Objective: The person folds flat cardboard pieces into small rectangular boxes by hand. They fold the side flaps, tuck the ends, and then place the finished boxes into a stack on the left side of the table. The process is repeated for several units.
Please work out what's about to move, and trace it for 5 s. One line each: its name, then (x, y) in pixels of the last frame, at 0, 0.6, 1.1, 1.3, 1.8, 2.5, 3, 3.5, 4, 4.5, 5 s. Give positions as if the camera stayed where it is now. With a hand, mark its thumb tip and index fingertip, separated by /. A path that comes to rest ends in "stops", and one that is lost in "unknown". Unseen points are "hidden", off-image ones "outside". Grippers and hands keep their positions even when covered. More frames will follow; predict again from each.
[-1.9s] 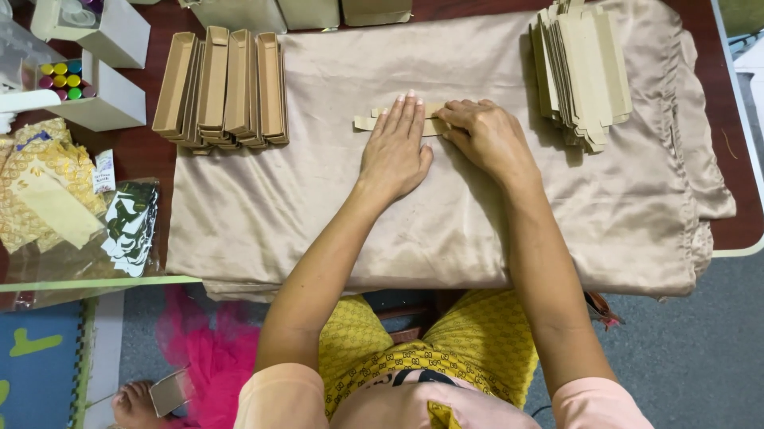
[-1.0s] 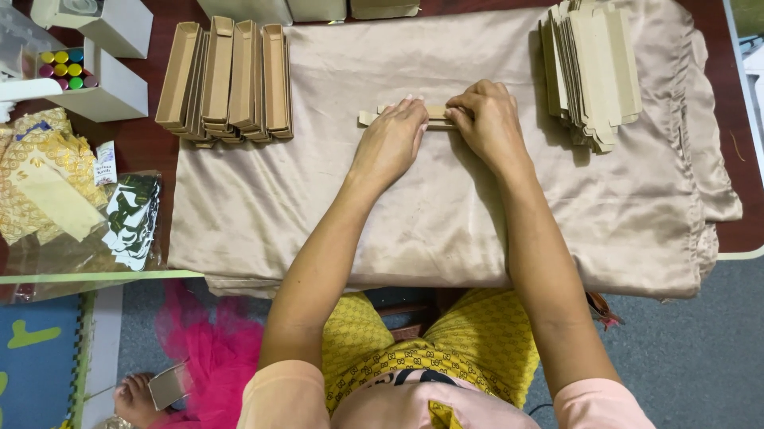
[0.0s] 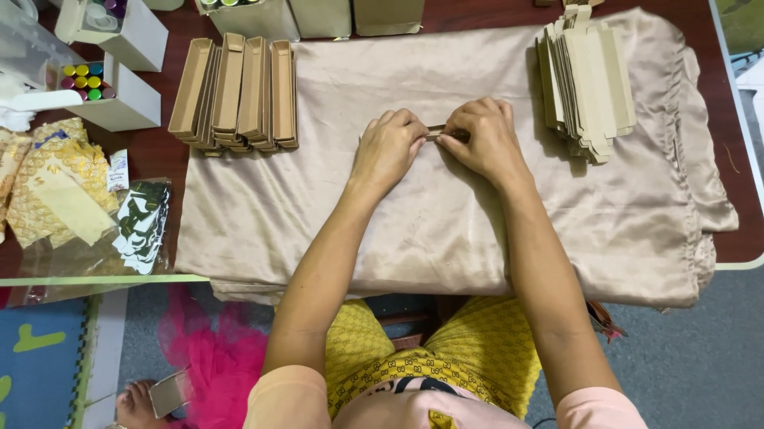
narrow brown cardboard box blank: (434, 132) (427, 155) (434, 168) (434, 170) (435, 172) (435, 176) (435, 177) (436, 178) (436, 178) (442, 176) (449, 161)
left hand: (421, 144)/(424, 139) (434, 169)/(434, 127) (435, 154)/(430, 114) (437, 156)/(432, 117) (434, 158)/(434, 121) (430, 149)/(426, 115) (431, 149)/(430, 123) (431, 152)/(430, 126) (432, 151)/(431, 123) (424, 145)/(431, 127) (416, 149)/(430, 107)
right hand: (441, 141)/(447, 134) (444, 122)/(449, 114) (441, 131)/(439, 118) (440, 134)/(440, 120) (445, 131)/(436, 119) (445, 135)/(438, 125) (448, 124)/(438, 123) (438, 135)/(436, 128) (435, 134)/(434, 128) (442, 130)/(439, 115) (423, 155)/(427, 123)

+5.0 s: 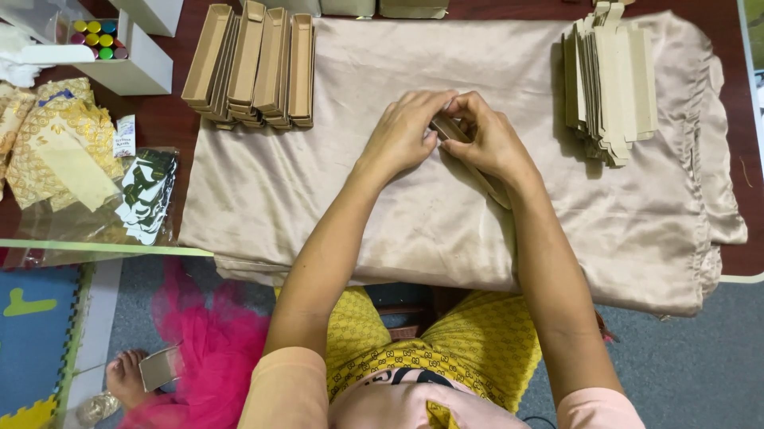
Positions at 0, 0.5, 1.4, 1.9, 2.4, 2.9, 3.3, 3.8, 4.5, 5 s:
narrow brown cardboard box blank: (468, 153) (452, 130) (452, 155) (452, 163) (452, 164) (452, 168) (453, 170) (452, 168) (456, 172) (444, 135)
left hand: (435, 138)/(454, 95) (443, 142)/(442, 125) (452, 151)/(446, 108) (449, 163)/(451, 119) (452, 162)/(447, 114) (450, 165)/(452, 118) (449, 165)/(453, 117) (446, 161)/(449, 114) (430, 143)/(454, 113) (429, 145)/(439, 126)
right hand: (442, 144)/(449, 112) (455, 136)/(452, 122) (459, 125)/(468, 106) (462, 119)/(458, 116) (465, 119)/(460, 116) (454, 126)/(456, 121) (455, 124)/(454, 120) (465, 116)/(460, 107) (439, 151)/(454, 130) (460, 151)/(461, 143)

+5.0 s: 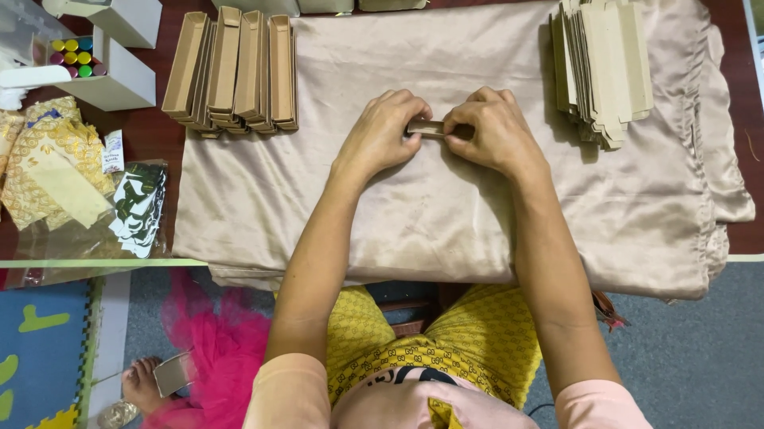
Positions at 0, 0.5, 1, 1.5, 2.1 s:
narrow brown cardboard box blank: (432, 129) (443, 123) (439, 139) (444, 151) (443, 157)
left hand: (417, 140)/(427, 120) (414, 145)/(433, 112) (435, 154)/(441, 139) (450, 160)/(457, 113) (458, 159)/(451, 112)
right hand: (449, 143)/(450, 136) (509, 90)/(500, 81) (475, 104)/(472, 105) (474, 113)/(466, 109) (457, 111)/(456, 109)

